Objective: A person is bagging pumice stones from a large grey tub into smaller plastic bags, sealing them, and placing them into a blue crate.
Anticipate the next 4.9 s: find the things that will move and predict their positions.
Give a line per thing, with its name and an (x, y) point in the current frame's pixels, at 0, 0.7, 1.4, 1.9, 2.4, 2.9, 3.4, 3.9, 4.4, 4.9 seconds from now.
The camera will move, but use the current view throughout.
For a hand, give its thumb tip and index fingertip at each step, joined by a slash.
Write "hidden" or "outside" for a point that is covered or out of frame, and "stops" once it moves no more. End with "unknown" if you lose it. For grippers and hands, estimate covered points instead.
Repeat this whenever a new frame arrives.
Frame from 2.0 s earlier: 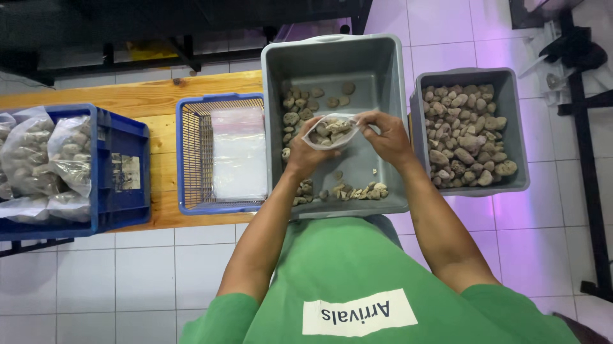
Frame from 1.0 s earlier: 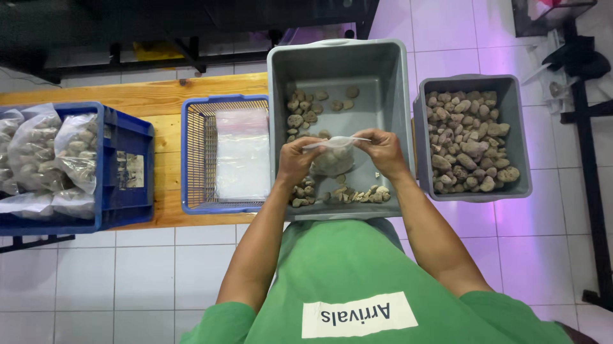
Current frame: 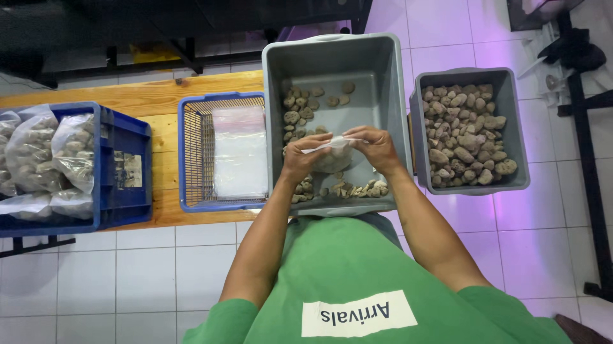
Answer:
left hand: (332, 148)/(330, 141) (327, 146)/(324, 146) (320, 145)/(312, 143) (329, 147)/(327, 139) (329, 146)/(328, 143) (328, 146)/(325, 144) (329, 143)/(328, 144) (329, 140)/(327, 143) (334, 141)/(327, 143) (334, 145)/(327, 145)
right hand: (346, 143)/(345, 138) (350, 140)/(352, 139) (347, 143)/(351, 140) (345, 142)/(349, 141) (346, 143)/(349, 140) (345, 144)/(349, 140) (344, 144)/(347, 139) (361, 143)/(361, 138) (360, 142)/(360, 140) (353, 144)/(354, 143)

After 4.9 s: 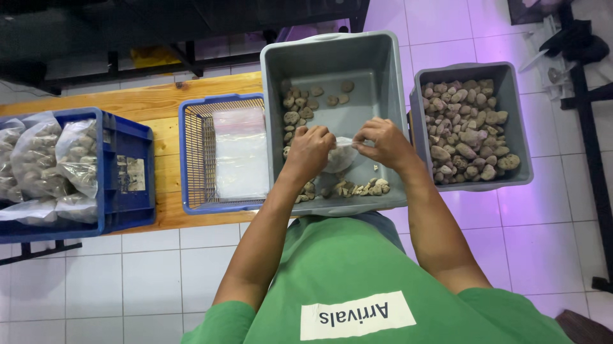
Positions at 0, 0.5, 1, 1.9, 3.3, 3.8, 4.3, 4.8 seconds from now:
clear zip bag full of pumice stones: (340, 155) (337, 157) (337, 155) (333, 156) (342, 157) (341, 156) (271, 149) (210, 163)
left hand: (336, 145)/(329, 145) (334, 145)/(329, 146) (329, 143)/(327, 148) (321, 152)/(318, 146) (332, 143)/(329, 144) (333, 147)/(331, 147) (271, 187)/(235, 116) (216, 184)/(218, 161)
right hand: (355, 144)/(356, 143) (345, 147)/(350, 144) (351, 146)/(356, 144) (345, 146)/(350, 145) (342, 143)/(347, 141) (344, 143)/(346, 144) (287, 137)/(289, 139) (215, 146)/(208, 135)

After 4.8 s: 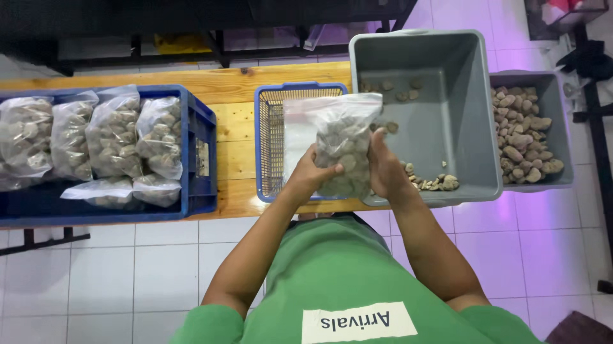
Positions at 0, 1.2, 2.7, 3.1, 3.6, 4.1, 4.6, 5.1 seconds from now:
clear zip bag full of pumice stones: (345, 145) (181, 188) (41, 170) (72, 189) (78, 190) (83, 190) (79, 192) (88, 194)
left hand: (348, 167)/(336, 146) (128, 198)/(138, 184) outside (28, 208)/(32, 178) (40, 208)/(52, 182) (34, 190)/(30, 180) (32, 185)/(29, 184) (38, 184)/(36, 185)
right hand: (378, 127)/(348, 118) (158, 196)/(162, 189) outside/(2, 154) (23, 186)/(21, 171) (34, 189)/(22, 174) (44, 189)/(41, 182) (27, 187)/(30, 187) (49, 187)/(54, 186)

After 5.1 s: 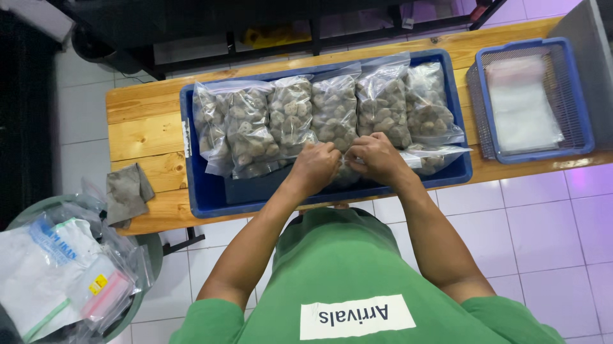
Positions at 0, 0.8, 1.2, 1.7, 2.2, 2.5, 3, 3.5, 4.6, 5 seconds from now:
clear zip bag full of pumice stones: (345, 173) (344, 173) (344, 173) (343, 168) (344, 171) (323, 173) stops
clear zip bag, mostly empty: hidden hidden hidden hidden hidden hidden hidden (601, 96) (612, 88) (565, 105)
left hand: (338, 161)/(333, 162) (334, 166)/(334, 164) (335, 164)/(334, 162) (329, 164)/(324, 161) (340, 166)/(340, 159) (427, 160)/(423, 150) (515, 162)/(515, 151) (561, 141)/(566, 133) outside (544, 98)/(543, 90)
right hand: (349, 163)/(356, 161) (347, 163)/(355, 163) (345, 164)/(352, 160) (352, 157)/(357, 157) (358, 159)/(365, 157) (434, 156)/(435, 149) (519, 150)/(516, 146) (574, 122)/(570, 120) outside outside

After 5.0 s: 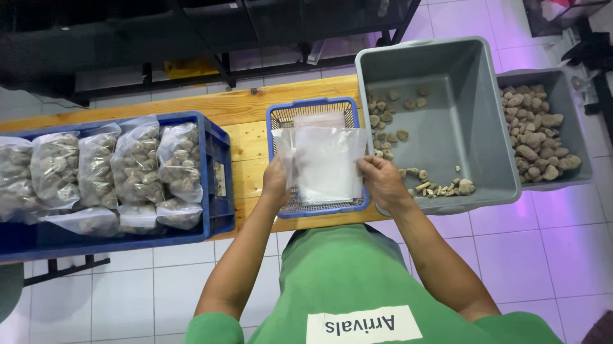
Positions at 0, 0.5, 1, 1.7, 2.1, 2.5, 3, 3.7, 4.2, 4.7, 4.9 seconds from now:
clear zip bag, mostly empty: (320, 164) (338, 170) (341, 169) (406, 157) (394, 152) (357, 147) (375, 154) (376, 163) (385, 159) (423, 154) (431, 155)
large grey plastic tub: (436, 124) (436, 124) (436, 124) (436, 124) (436, 124) (436, 124) (424, 127) (457, 102) (462, 101) (496, 108) (504, 109)
left hand: (290, 158)/(295, 150) (355, 189)/(340, 179) (323, 172)/(323, 177) (433, 189)/(435, 152) (406, 163)/(391, 124) (381, 153)/(349, 127) (397, 156)/(372, 129) (402, 168)/(375, 139) (413, 167)/(384, 135) (456, 172)/(423, 125) (467, 176)/(434, 126)
right hand: (359, 162)/(357, 162) (344, 172)/(346, 175) (361, 166)/(367, 168) (422, 171)/(422, 146) (450, 143)/(449, 130) (500, 130)/(528, 111) (502, 122)/(499, 129) (537, 125)/(532, 129) (531, 117)/(529, 122) (537, 133)/(531, 140) (541, 136)/(533, 140)

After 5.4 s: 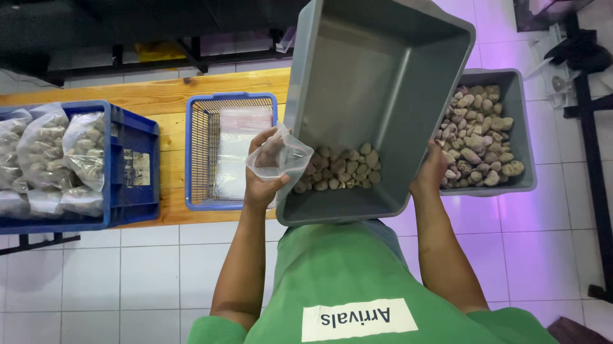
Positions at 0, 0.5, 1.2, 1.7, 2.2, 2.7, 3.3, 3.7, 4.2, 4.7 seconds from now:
clear zip bag, mostly empty: (281, 159) (270, 159) (240, 144) (299, 150) (293, 150) (293, 155) (295, 156) (296, 156) (298, 157) (302, 156)
large grey plastic tub: (372, 113) (343, 124) (337, 127) stops
pale rough pumice stones: hidden hidden hidden (342, 124) (286, 155) (288, 162) stops
left hand: (294, 180)/(272, 129) (277, 161)/(258, 134) (272, 172)/(212, 103) (316, 174)/(285, 116) (308, 165)/(281, 120) (306, 173)/(279, 125) (305, 175)/(281, 128) (307, 176)/(282, 130) (308, 176)/(281, 131) (311, 177)/(287, 129)
right hand: (429, 140)/(423, 146) (412, 128)/(413, 132) (308, 185)/(306, 170) (347, 131)/(346, 115) (312, 142)/(316, 137) (325, 177)/(327, 166) (321, 183)/(326, 173) (336, 171)/(333, 167) (315, 179)/(318, 168) (312, 145)/(312, 134)

